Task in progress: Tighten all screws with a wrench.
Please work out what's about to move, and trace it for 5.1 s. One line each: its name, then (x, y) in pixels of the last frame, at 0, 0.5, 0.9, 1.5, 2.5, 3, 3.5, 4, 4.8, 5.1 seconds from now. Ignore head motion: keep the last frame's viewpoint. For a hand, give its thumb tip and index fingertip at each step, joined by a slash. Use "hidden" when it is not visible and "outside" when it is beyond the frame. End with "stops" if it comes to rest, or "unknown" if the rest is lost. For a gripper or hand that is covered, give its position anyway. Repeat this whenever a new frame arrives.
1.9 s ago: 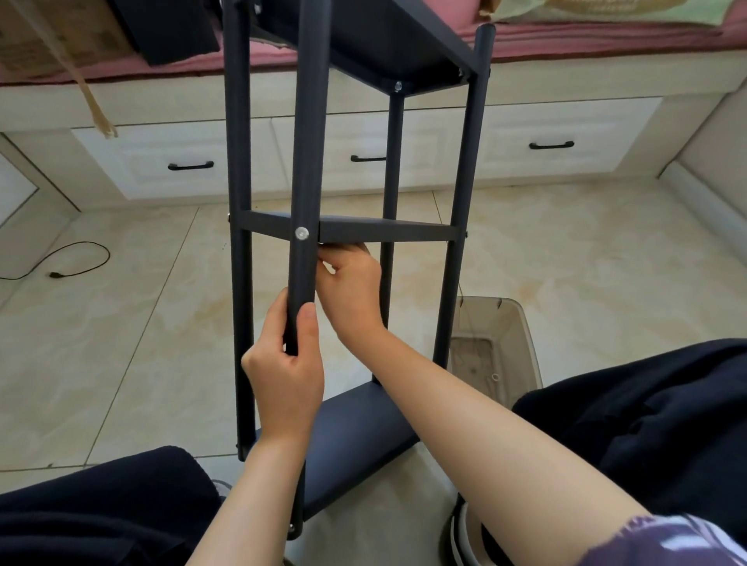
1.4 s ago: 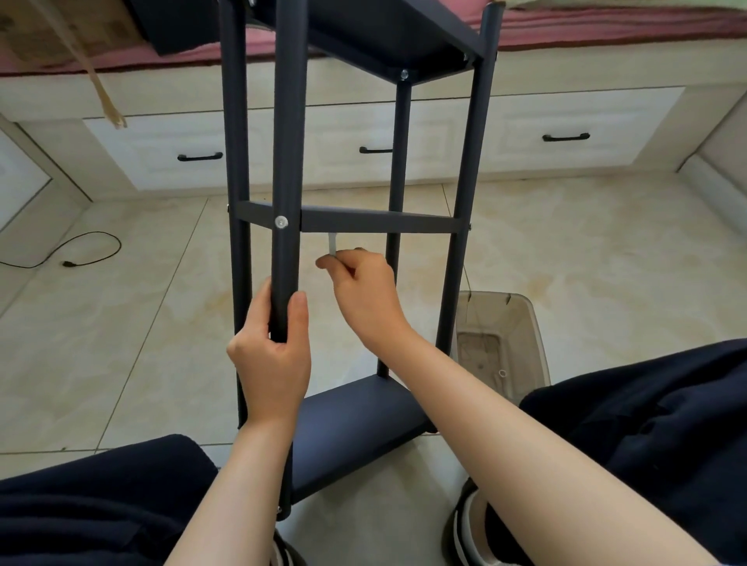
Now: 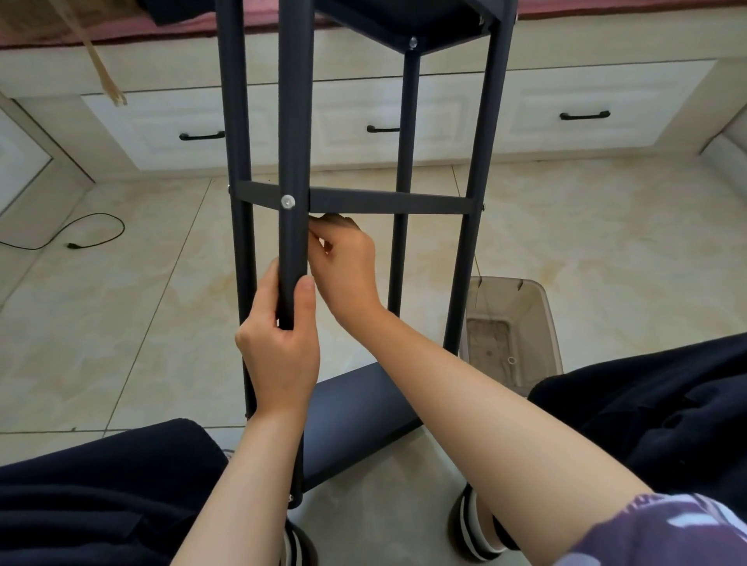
black three-tier storage rack: (353, 201) (362, 201) (367, 201) (363, 201) (375, 200) (351, 203) (326, 205) (355, 215) (324, 218) (303, 194)
small silver wrench: (322, 229) (329, 232) (344, 234) (336, 227) (340, 223) (407, 232) (466, 179) (453, 148) (420, 70) (366, 37)
left hand: (298, 276)/(291, 255) (306, 275)/(309, 248) (309, 280)/(302, 254) (309, 277)/(303, 252) (314, 276)/(311, 251) (294, 282)/(289, 260) (279, 291)/(268, 264) (269, 296)/(267, 289) (228, 297)/(228, 285) (312, 287)/(275, 247)
right hand: (305, 225)/(298, 231) (333, 251)/(317, 266) (349, 251)/(337, 272) (336, 237)/(321, 242) (332, 234)/(327, 254) (403, 258)/(399, 273) (465, 203)/(465, 206) (444, 163)/(443, 170) (405, 107)/(391, 117) (350, 87)/(338, 92)

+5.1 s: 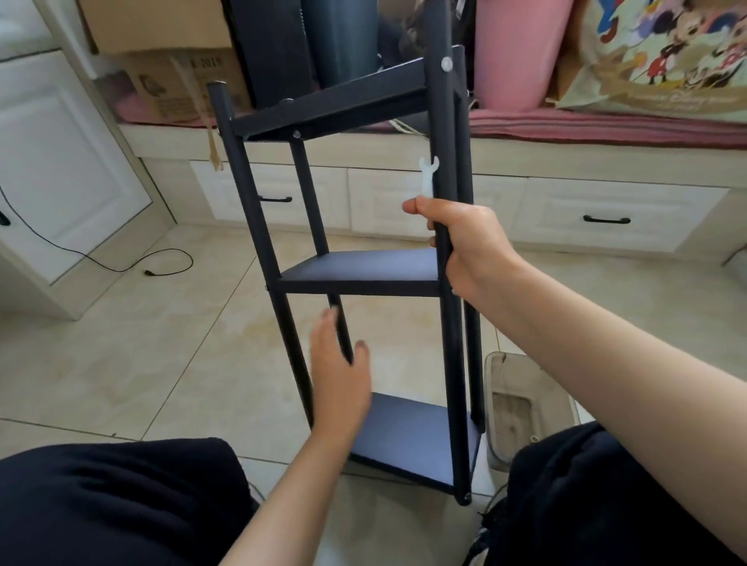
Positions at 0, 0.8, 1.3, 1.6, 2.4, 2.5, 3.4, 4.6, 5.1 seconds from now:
black three-tier storage rack: (368, 271) (371, 286) (370, 272) (371, 266) (378, 267) (379, 267) (396, 273) (390, 273) (385, 271)
small silver wrench: (427, 180) (338, 173) (408, 246) (404, 322) (367, 285) (365, 284) hidden (367, 288) (358, 284)
left hand: (356, 339)/(332, 302) (377, 348)/(379, 346) (358, 334)/(332, 307) (350, 333)/(328, 298) (332, 322)/(318, 299) (334, 322)/(320, 298) (346, 327)/(334, 298) (343, 326)/(336, 300) (335, 325)/(328, 298)
right hand: (412, 206)/(403, 210) (330, 204)/(316, 219) (405, 264)/(393, 278) (408, 336)/(401, 352) (368, 291)/(353, 304) (365, 291)/(350, 304) (361, 285)/(350, 293) (368, 297)/(353, 310) (358, 291)/(348, 294)

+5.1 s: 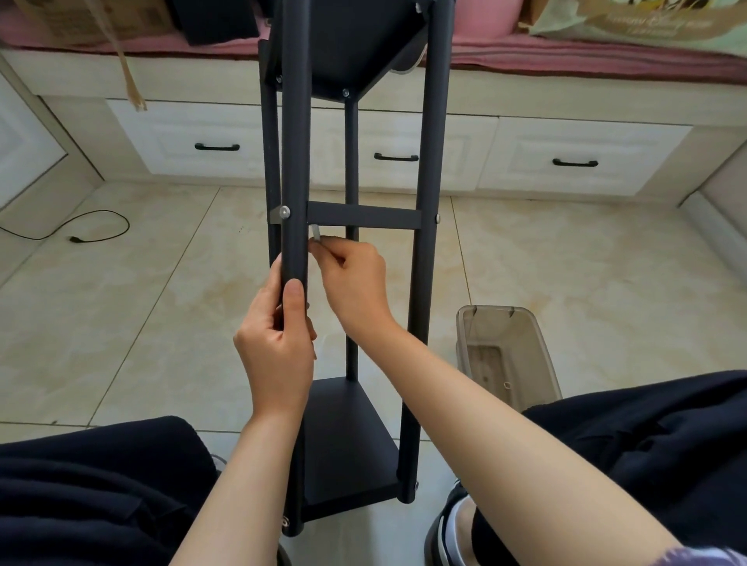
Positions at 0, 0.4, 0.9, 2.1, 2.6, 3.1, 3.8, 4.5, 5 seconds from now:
black three-tier storage rack: (347, 215) (344, 215) (352, 215) (350, 217) (348, 215) (352, 219) (369, 222) (384, 220) (364, 224)
small silver wrench: (316, 233) (320, 238) (325, 245) (314, 234) (312, 233) (400, 232) (400, 183) (400, 119) (345, 120)
left hand: (289, 282)/(279, 251) (284, 283)/(276, 253) (293, 279)/(285, 248) (289, 282)/(283, 254) (289, 280)/(283, 249) (309, 286)/(286, 256) (297, 291)/(283, 262) (297, 288)/(266, 255) (370, 319)/(344, 290)
right hand: (317, 242)/(305, 246) (299, 237)/(289, 259) (322, 262)/(308, 276) (312, 242)/(302, 254) (308, 246)/(300, 258) (407, 261)/(404, 278) (418, 156)/(405, 160) (384, 155)/(371, 165) (339, 155)/(321, 167)

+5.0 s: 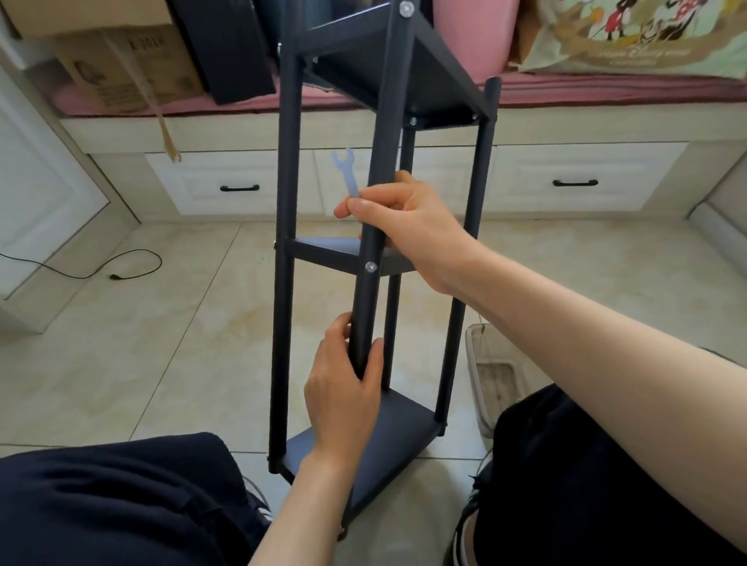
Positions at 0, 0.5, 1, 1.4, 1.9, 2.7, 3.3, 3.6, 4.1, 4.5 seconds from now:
black three-tier storage rack: (368, 256) (362, 253) (385, 246) (383, 246) (376, 247) (374, 246) (362, 246) (356, 246) (366, 247) (364, 247)
small silver wrench: (348, 175) (350, 177) (412, 280) (395, 288) (374, 272) (362, 266) (353, 268) (352, 272) (355, 266) (349, 267)
left hand: (377, 337)/(353, 312) (360, 335)/(336, 309) (379, 326)/(356, 293) (369, 322)/(346, 288) (363, 324)/(342, 286) (360, 320)/(340, 282) (345, 320)/(329, 282) (336, 316)/(317, 281) (346, 317)/(324, 283) (344, 319)/(318, 283)
right hand: (344, 201)/(330, 212) (351, 206)/(336, 216) (412, 296)/(403, 306) (389, 304)/(378, 312) (371, 285)/(361, 296) (358, 269)/(347, 271) (350, 280)/(337, 287) (354, 286)/(340, 302) (356, 274)/(342, 283) (344, 274)/(335, 269)

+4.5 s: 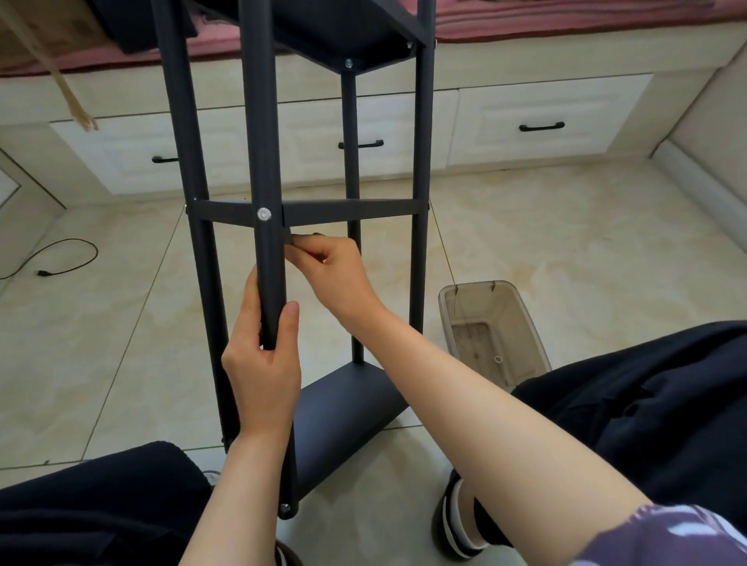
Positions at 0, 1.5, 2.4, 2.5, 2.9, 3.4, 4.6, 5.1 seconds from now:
black three-tier storage rack: (307, 211) (312, 213) (320, 213) (325, 212) (336, 214) (331, 213) (314, 214) (323, 222)
small silver wrench: (296, 237) (308, 237) (321, 236) (324, 237) (332, 240) (344, 243) (484, 352) (484, 352)
left hand: (292, 299)/(257, 260) (296, 306)/(265, 264) (309, 309)/(280, 269) (312, 309)/(285, 269) (319, 314)/(293, 275) (318, 308)/(285, 269) (316, 321)/(277, 280) (301, 330)/(296, 330)
right hand: (290, 246)/(281, 241) (313, 245)/(301, 264) (305, 244)/(295, 250) (307, 241)/(300, 250) (316, 238)/(317, 258) (346, 260)/(332, 265) (446, 243)/(445, 247) (439, 203)/(449, 159)

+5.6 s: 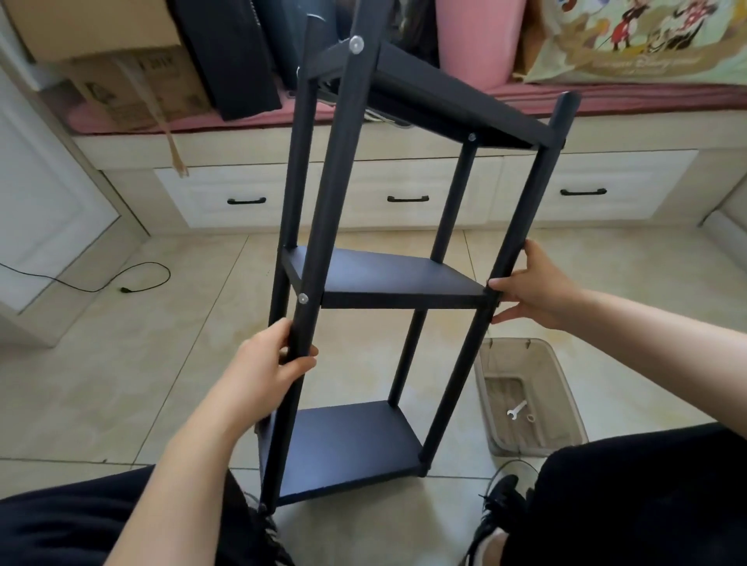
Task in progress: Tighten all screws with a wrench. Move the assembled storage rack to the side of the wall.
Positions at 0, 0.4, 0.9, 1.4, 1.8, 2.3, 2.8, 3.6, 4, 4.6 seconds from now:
black three-tier storage rack: (379, 280) (366, 282) (355, 288) (359, 317) (351, 284) (346, 195) (338, 130) (332, 111) (324, 71) outside
left hand: (308, 358)/(309, 345) (293, 370)/(291, 357) (272, 351)/(266, 337) (231, 248)/(200, 227) (179, 151)/(197, 172) (235, 81)/(250, 107) (242, 98)/(252, 104) (231, 107)/(233, 108) (225, 59)/(221, 77) outside
right hand: (488, 284)/(500, 244) (464, 272)/(474, 237) (449, 280)/(457, 252) (457, 216)/(475, 195) (452, 121)/(464, 127) (421, 75)/(425, 94) (420, 91)/(421, 92) (432, 84)/(438, 105) (427, 36)/(445, 89) outside

